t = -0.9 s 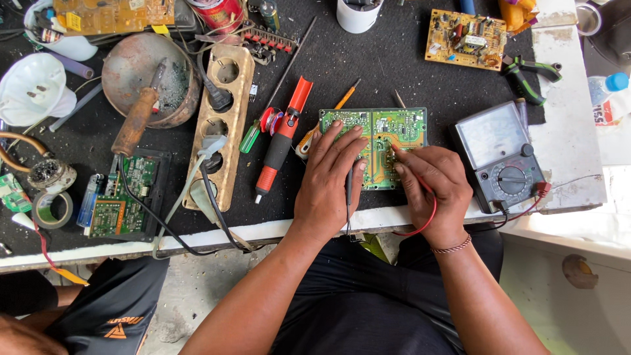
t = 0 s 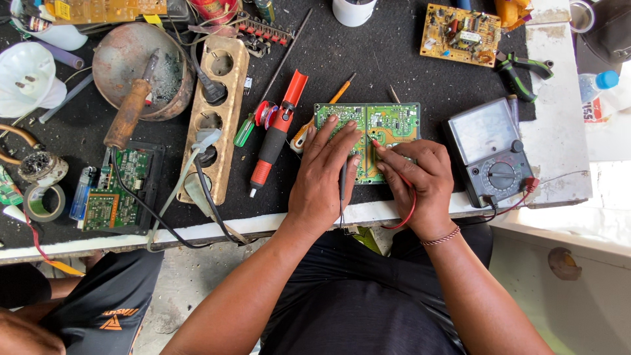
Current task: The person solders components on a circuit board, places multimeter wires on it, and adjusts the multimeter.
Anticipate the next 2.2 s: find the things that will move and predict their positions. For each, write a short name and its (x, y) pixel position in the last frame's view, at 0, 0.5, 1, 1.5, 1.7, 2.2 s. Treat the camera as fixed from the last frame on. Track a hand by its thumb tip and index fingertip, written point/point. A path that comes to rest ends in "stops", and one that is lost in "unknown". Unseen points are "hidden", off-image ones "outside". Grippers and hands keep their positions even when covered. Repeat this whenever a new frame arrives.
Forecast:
red multimeter probe: (393, 164) (416, 162) (425, 164) stops
black multimeter probe: (343, 179) (342, 167) (345, 155) stops
right hand: (380, 162)/(381, 149) (402, 158)/(407, 146) (406, 154)/(407, 146) (404, 154)/(406, 146) (404, 154)/(406, 146) (400, 153)/(401, 146)

